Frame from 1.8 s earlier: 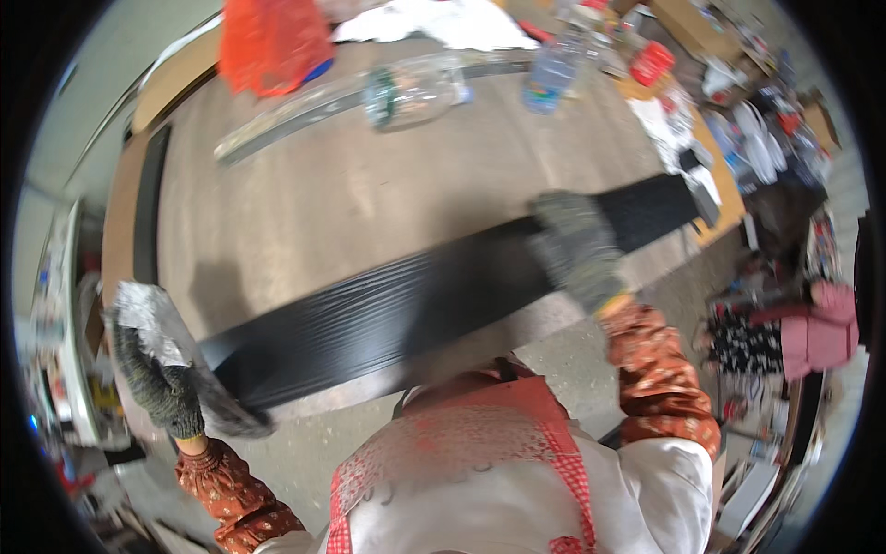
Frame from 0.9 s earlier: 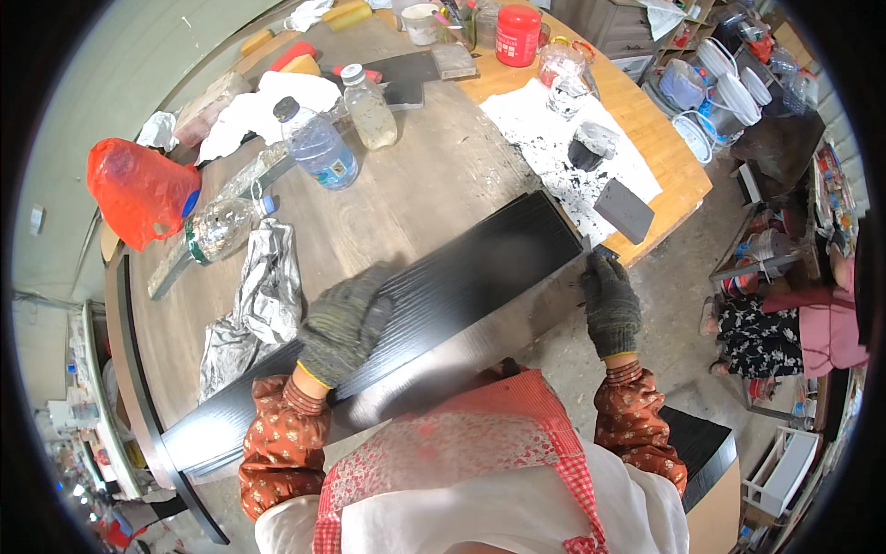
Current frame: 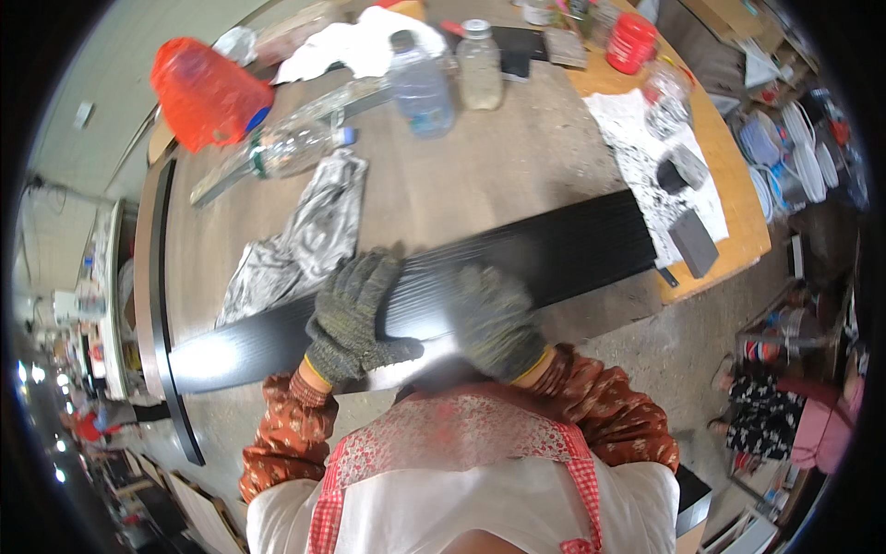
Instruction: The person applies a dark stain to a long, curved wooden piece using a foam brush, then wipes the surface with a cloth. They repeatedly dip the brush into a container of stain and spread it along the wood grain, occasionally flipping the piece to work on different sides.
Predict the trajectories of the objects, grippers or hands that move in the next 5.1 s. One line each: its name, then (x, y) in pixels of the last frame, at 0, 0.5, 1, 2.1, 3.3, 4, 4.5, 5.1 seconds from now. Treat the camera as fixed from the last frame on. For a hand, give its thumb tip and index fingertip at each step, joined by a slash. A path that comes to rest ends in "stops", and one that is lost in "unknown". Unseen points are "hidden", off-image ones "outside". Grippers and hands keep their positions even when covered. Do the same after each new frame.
long black wood-grain plank: (422, 294) (303, 331) (243, 353) (247, 346) (461, 282) (498, 268) (488, 267) (488, 274)
dark gray foam block: (694, 242) (694, 242) hidden hidden (686, 228) (610, 176) (643, 230) (638, 248)
left hand: (412, 348)/(391, 263) (187, 365)/(174, 362) (190, 372)/(189, 368) (183, 383)/(188, 372) (425, 352)/(407, 271) (483, 334)/(483, 246) (473, 322)/(481, 250) (473, 336)/(471, 247)
right hand: (490, 277)/(493, 263) (373, 307)/(371, 284) (312, 312)/(314, 294) (235, 306)/(231, 293) (695, 233)/(702, 211) (625, 193)/(621, 166) (660, 238)/(656, 201) (646, 270)/(683, 243)

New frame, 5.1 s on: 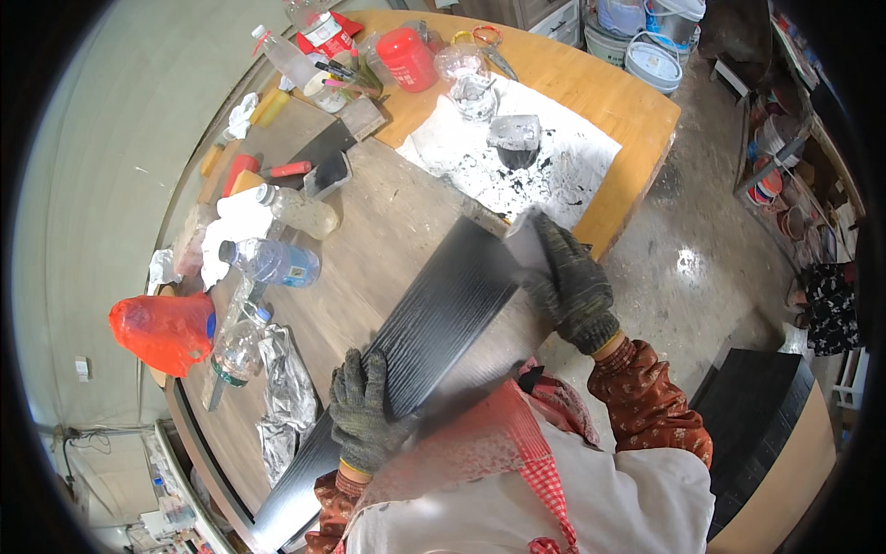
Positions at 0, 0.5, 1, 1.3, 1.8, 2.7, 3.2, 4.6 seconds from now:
long black wood-grain plank: (401, 363) (408, 359) (422, 357) (418, 356) (421, 359) (388, 363) (364, 410) (322, 467)
dark gray foam block: (527, 241) (602, 164) stops
small folded white cloth pad: (515, 133) (515, 133) (515, 133) (509, 132) (502, 129) (487, 219) (452, 213) (433, 293)
left hand: (423, 414)/(372, 354) (454, 343)/(434, 275) (474, 311)/(445, 246) (478, 268)/(462, 219) (490, 235)/(476, 215) (438, 394)/(394, 327) (439, 386)/(398, 333) (336, 494)/(305, 484)
right hand: (533, 265)/(554, 210) (528, 210)/(543, 164) (492, 239)/(495, 217) (501, 170)/(500, 137) (511, 148)/(498, 110) (499, 244)/(478, 208) (466, 229)/(441, 208) (412, 334)/(394, 300)

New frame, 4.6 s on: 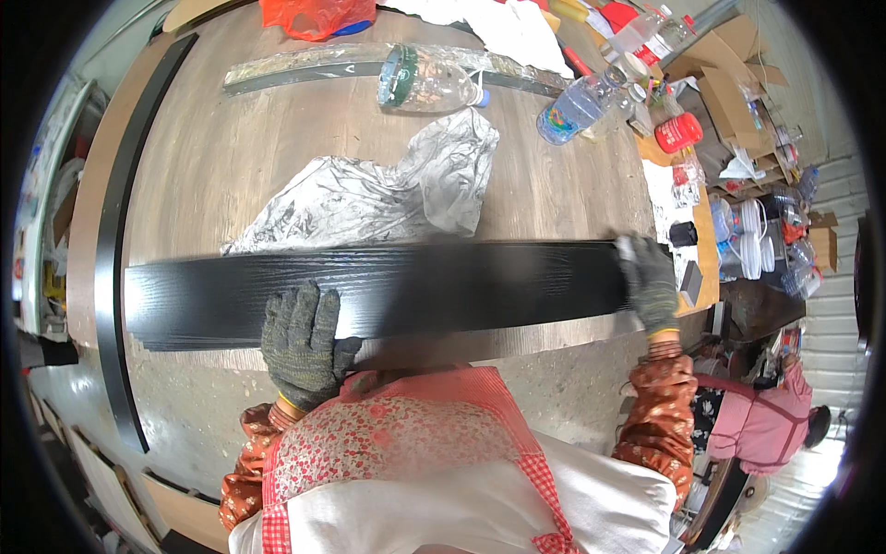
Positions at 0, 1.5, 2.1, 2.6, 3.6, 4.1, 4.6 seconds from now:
long black wood-grain plank: (388, 291) (279, 261) (293, 256) (264, 277) (283, 275) (290, 291) (278, 295)
small folded white cloth pad: (629, 252) (139, 263) (135, 278) (186, 196) (308, 179) (225, 315) (220, 332)
left hand: (356, 337)/(332, 295) (313, 312)/(284, 277) (313, 307)/(305, 269) (271, 326)/(252, 292) (110, 253)/(102, 234) (160, 276)/(168, 248) (151, 280)/(159, 249)
right hand: (618, 262)/(625, 235) (145, 278)/(128, 270) (150, 299)/(127, 305) (166, 234)/(161, 201) (265, 209)/(281, 164) (211, 353)/(182, 319) (203, 361)/(183, 338)

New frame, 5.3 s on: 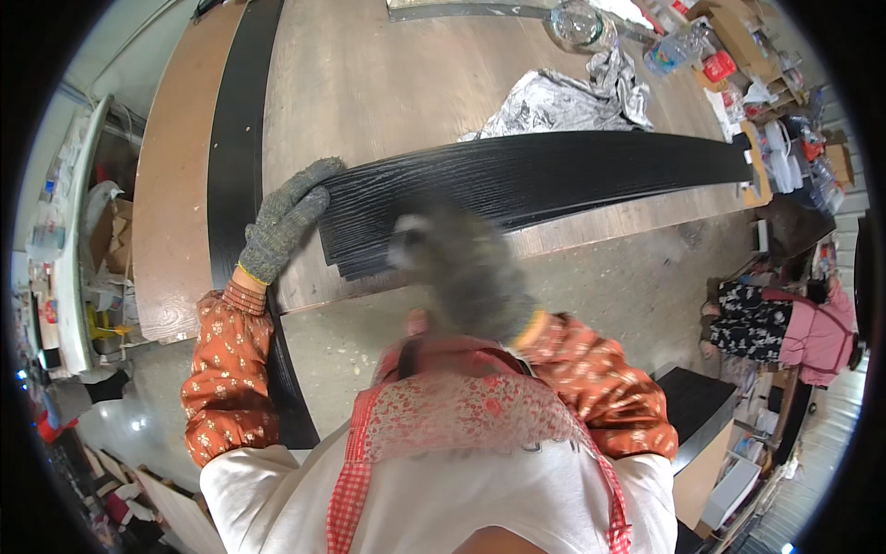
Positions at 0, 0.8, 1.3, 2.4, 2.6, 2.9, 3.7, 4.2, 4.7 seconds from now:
long black wood-grain plank: (581, 166) (637, 169) (652, 165) (695, 165) (697, 166) (710, 165) (711, 167) (731, 164) (719, 165)
small folded white cloth pad: (411, 240) (552, 201) (635, 191) (697, 185) (720, 182) (734, 180) (740, 182) (747, 182) (746, 176)
left hand: (328, 193)/(337, 166) (481, 226)/(506, 149) (471, 241)/(507, 164) (647, 211)/(666, 146) (660, 202)/(677, 149) (663, 202)/(677, 148) (650, 207)/(658, 144) (711, 200)/(717, 149) (714, 194)/(721, 152)
right hand: (425, 274)/(405, 248) (554, 224)/(559, 193) (644, 203)/(645, 192) (696, 196)/(698, 181) (718, 197)/(718, 176) (730, 200)/(737, 179) (740, 194)/(738, 178) (746, 197)/(746, 180) (747, 192)/(747, 176)

